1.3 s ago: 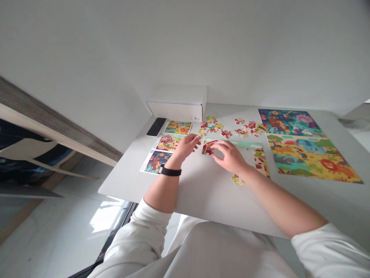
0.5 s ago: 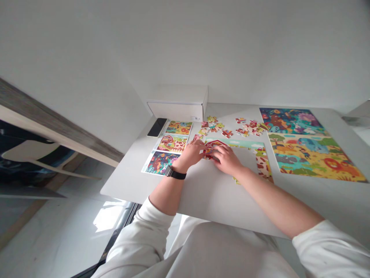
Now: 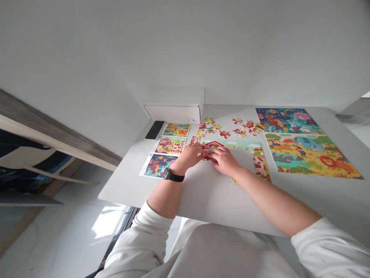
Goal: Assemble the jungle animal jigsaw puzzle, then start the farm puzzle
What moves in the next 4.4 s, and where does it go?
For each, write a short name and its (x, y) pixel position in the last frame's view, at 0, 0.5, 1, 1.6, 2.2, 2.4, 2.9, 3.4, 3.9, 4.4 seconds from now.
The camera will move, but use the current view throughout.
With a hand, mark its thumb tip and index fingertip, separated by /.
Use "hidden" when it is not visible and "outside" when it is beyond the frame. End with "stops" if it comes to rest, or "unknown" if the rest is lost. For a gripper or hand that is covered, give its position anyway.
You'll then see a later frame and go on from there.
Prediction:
yellow-green puzzle piece: (201, 134) (201, 134) (201, 134) (201, 134) (201, 134) (201, 134) (201, 134) (201, 131) (222, 145) (228, 153)
left hand: (203, 155)/(209, 152) (202, 157)/(205, 150) (202, 157)/(204, 151) (199, 147)/(201, 143) (196, 141)/(195, 140) (195, 140)/(191, 133) (197, 135)/(192, 132) (199, 134)/(197, 131) (220, 149)/(212, 149) (226, 156)/(220, 153)
right hand: (210, 160)/(204, 158) (210, 161)/(205, 159) (210, 160)/(206, 159) (257, 140)/(251, 135) (247, 162)/(242, 162) (246, 163)/(242, 164) (248, 163)/(242, 164) (247, 163)/(242, 164) (239, 157)/(236, 151) (229, 154)/(229, 157)

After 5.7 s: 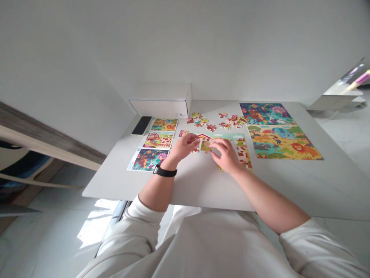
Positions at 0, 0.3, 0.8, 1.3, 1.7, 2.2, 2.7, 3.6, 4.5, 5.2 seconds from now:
yellow-green puzzle piece: (206, 145) (196, 156) (193, 156) stops
dark red puzzle piece: (190, 120) (190, 120) (190, 120) (190, 120) (190, 120) (190, 120) (190, 120) (190, 122) hidden (209, 142)
left hand: (201, 140)/(198, 140) (188, 142)/(188, 139) (191, 148)/(191, 145) (193, 150)/(193, 146) (193, 149)/(192, 146) (181, 140)/(186, 139) (185, 131)/(187, 129) (190, 125)/(189, 122) (186, 120)/(184, 121) (204, 139)/(205, 144)
right hand: (212, 151)/(207, 148) (201, 159)/(196, 156) (197, 161)/(194, 157) (198, 162)/(192, 157) (199, 165)/(192, 161) (238, 135)/(234, 130) (254, 141)/(251, 138) (250, 143)/(246, 142) (249, 143)/(245, 143) (224, 141)/(223, 137)

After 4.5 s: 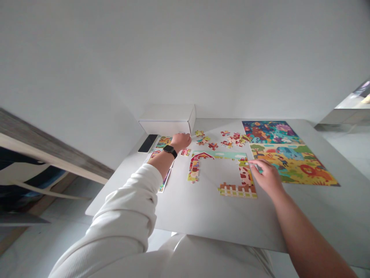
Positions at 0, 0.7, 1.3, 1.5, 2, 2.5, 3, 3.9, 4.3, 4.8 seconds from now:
dark red puzzle piece: hidden (207, 166) (213, 170) (212, 170) (210, 169) (197, 184) (192, 187) stops
left hand: (189, 138)/(187, 139) (203, 162)/(206, 165) (210, 172)/(213, 167) (210, 171)/(210, 162) (208, 170)/(206, 160) (194, 161)/(192, 166) (194, 172)/(194, 165) (192, 177)/(194, 166) (184, 152)/(185, 145) (185, 153)/(184, 149)
right hand: (252, 165)/(248, 163) (224, 163)/(224, 158) (215, 171)/(216, 166) (216, 171)/(217, 166) (216, 175)/(214, 169) (205, 186)/(200, 180) (199, 190)/(193, 185) (199, 192)/(191, 187) (204, 183)/(197, 176) (218, 172)/(213, 167)

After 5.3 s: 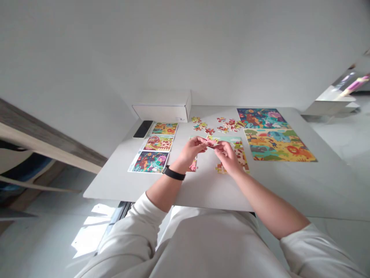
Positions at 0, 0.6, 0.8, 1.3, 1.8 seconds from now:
pink patterned puzzle piece: (209, 144) (213, 146) (213, 146) (212, 149) (202, 166)
left hand: (209, 142)/(203, 144) (210, 147)/(206, 143) (210, 146)/(205, 142) (208, 147)/(204, 141) (196, 153)/(195, 152)
right hand: (215, 149)/(216, 145) (215, 148)/(218, 153) (216, 148)/(217, 147) (216, 153)/(213, 145) (208, 168)/(202, 165)

